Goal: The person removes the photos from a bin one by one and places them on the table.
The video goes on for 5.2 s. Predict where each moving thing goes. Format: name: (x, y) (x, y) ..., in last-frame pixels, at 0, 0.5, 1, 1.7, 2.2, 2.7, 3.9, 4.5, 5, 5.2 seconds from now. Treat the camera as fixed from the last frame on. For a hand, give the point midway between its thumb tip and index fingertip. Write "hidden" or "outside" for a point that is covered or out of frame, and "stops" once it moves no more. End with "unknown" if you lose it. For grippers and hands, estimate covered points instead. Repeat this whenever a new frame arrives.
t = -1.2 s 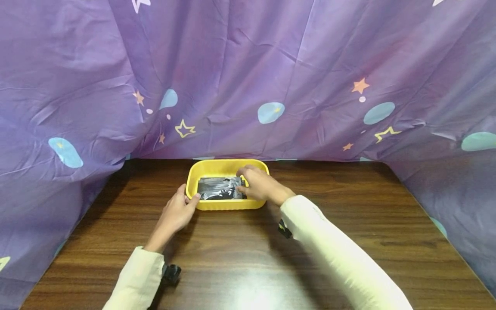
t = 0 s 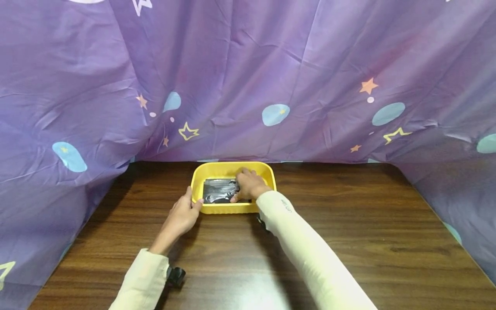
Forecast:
black-and-white photo: (226, 190) (228, 188) (229, 191) (233, 182) (278, 169) (301, 183) (296, 200) stops
right hand: (242, 191) (247, 189) (249, 188) (258, 172) (304, 171) (322, 189) (315, 208) (314, 206) (296, 172) (283, 168)

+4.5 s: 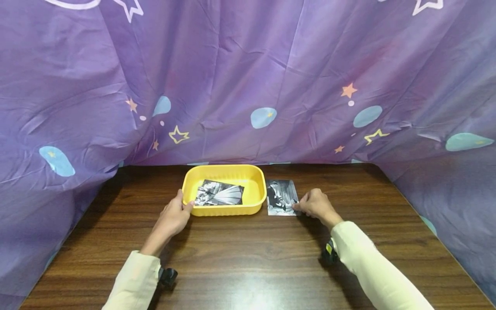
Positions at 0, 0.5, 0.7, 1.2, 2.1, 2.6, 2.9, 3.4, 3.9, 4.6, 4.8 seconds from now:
black-and-white photo: (219, 193) (219, 193) (219, 193) (219, 193) (218, 190) (218, 189) (219, 189) (224, 180) (251, 172) (299, 178) (307, 181)
right hand: (302, 204) (284, 172) (272, 169) (245, 182) (240, 197) (243, 188) (247, 183) (252, 173) (280, 170) (325, 183) (330, 188)

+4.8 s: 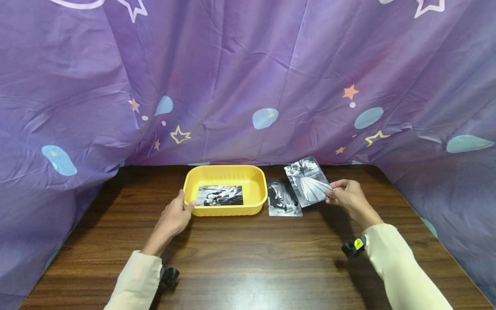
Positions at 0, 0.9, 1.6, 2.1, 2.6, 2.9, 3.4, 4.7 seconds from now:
black-and-white photo: (308, 182) (317, 197) stops
right hand: (331, 189) (338, 207) (338, 212) (338, 210) (310, 174) (276, 171) (249, 183) (243, 196)

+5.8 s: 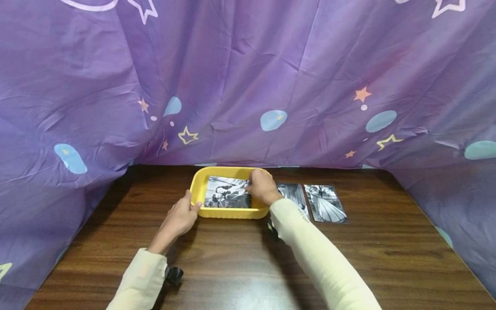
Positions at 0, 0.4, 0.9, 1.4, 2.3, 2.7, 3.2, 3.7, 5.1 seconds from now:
black-and-white photo: (229, 192) (233, 188) (265, 177) (316, 175) (363, 203) stops
right hand: (256, 187) (258, 179) (294, 173) (341, 179) (385, 215) (386, 221) (386, 222) (387, 221) (250, 199)

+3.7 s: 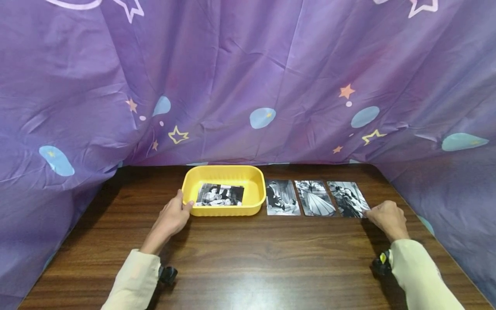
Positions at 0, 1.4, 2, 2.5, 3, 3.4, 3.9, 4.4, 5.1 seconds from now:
black-and-white photo: (220, 195) (220, 195) (219, 194) (220, 191) (223, 188) (227, 180) (234, 196) (234, 224) (235, 241)
right hand: (373, 213) (241, 197) (241, 199) (243, 187) (250, 178) (254, 168) (263, 184) (264, 212) (264, 227)

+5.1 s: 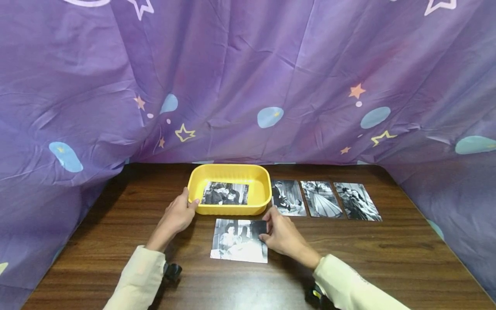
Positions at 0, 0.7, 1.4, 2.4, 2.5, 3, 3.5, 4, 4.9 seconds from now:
black-and-white photo: (226, 194) (226, 194) (226, 194) (225, 192) (225, 192) (225, 191) (226, 189) (227, 188) (247, 177)
right hand: (269, 228) (268, 229) (261, 205) (245, 198) (245, 198) (246, 194) (250, 185) (253, 180) (272, 169)

